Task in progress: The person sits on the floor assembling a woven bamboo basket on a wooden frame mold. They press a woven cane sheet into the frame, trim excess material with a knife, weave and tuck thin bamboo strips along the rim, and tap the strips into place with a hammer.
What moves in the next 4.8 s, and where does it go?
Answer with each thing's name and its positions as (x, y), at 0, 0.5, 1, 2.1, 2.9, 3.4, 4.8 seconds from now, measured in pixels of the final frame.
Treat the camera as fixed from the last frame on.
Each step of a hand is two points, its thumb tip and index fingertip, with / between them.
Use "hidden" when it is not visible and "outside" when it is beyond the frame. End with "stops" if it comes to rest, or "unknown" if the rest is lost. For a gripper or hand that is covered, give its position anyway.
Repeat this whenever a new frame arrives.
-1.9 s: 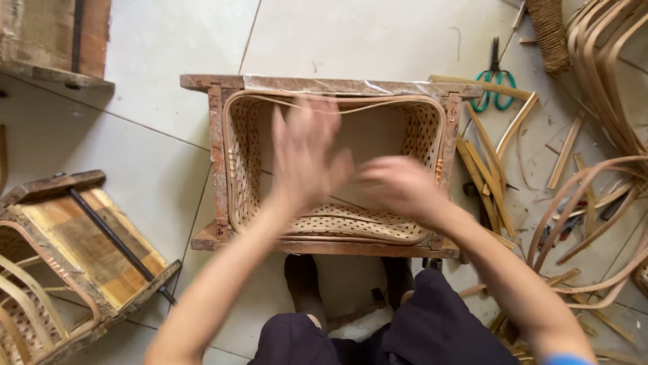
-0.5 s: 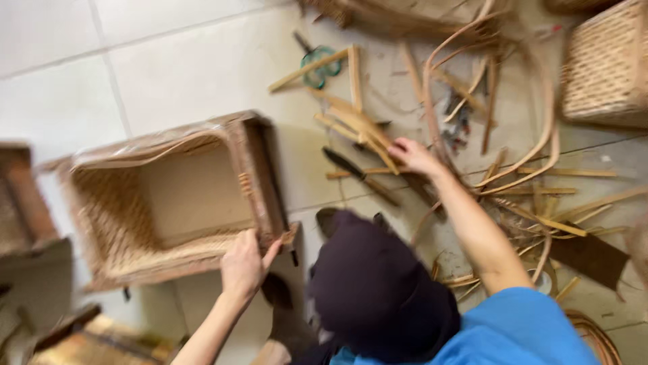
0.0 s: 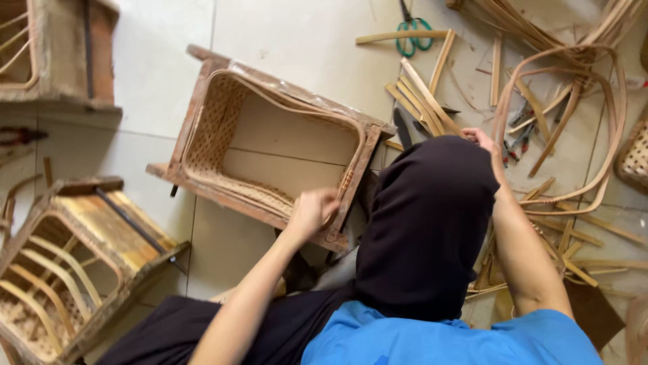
wooden frame mold with woven basket: (273, 150) (281, 136) (263, 141) stops
wide bamboo strip: (430, 96) (466, 86) (387, 85) (288, 90) (294, 114) (290, 123) (281, 105)
left hand: (338, 204)/(332, 200) (356, 169)/(353, 163) (373, 124)/(346, 86) (344, 135)/(340, 132) (338, 134)/(331, 126) (354, 168)/(352, 168) (326, 164)/(312, 141)
right hand: (458, 138)/(460, 128) (543, 80)/(544, 79) outside (233, 70)/(235, 54) (245, 97)/(244, 92) (382, 32)/(380, 22) outside

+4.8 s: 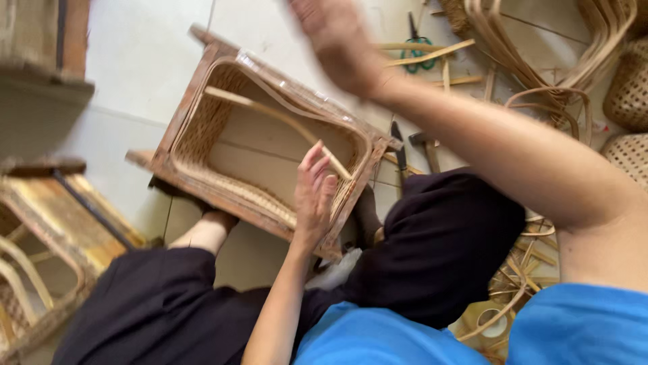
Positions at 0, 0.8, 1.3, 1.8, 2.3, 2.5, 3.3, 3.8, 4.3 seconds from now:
wooden frame mold with woven basket: (271, 147) (271, 147) (271, 147) (271, 147) (272, 131) (272, 130) (274, 95) (281, 134) (281, 132)
thin curved bamboo strip: (415, 59) (256, 133) (272, 142) (272, 144) (280, 104) (280, 104) (280, 104) (280, 104) (285, 127)
left hand: (332, 177)/(320, 152) (324, 170)/(327, 170) (320, 163)/(309, 148) (326, 158)/(322, 150) (237, 141)/(239, 133) (183, 212)/(182, 189) (270, 173)/(267, 143) (311, 196)/(296, 163) (277, 133)/(278, 119)
right hand: (305, 6)/outside (205, 109)/(210, 98) (228, 121)/(227, 113) (229, 121)/(228, 114) (321, 228)/(316, 203) (324, 240)/(311, 213) (442, 88)/(439, 79) (412, 175)/(419, 166) (423, 156)/(436, 147)

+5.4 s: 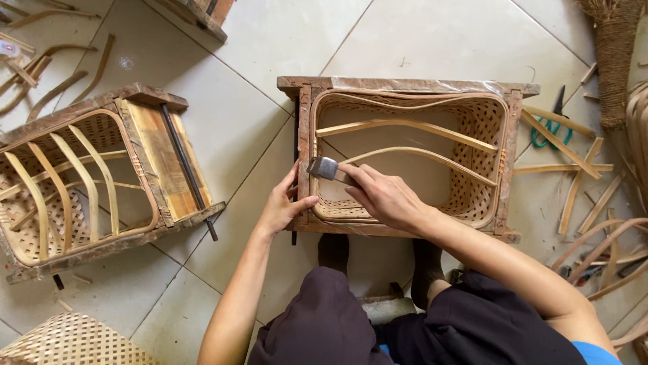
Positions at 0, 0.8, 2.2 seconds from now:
wooden frame mold with woven basket: (407, 157) (408, 157) (374, 173)
hammer with wooden handle: (334, 172) (330, 183) (517, 216)
left hand: (318, 200)/(300, 158) (318, 198)/(299, 159) (404, 263)/(406, 233)
right hand: (349, 191)/(342, 164) (345, 194)/(334, 164) (500, 229)/(522, 221)

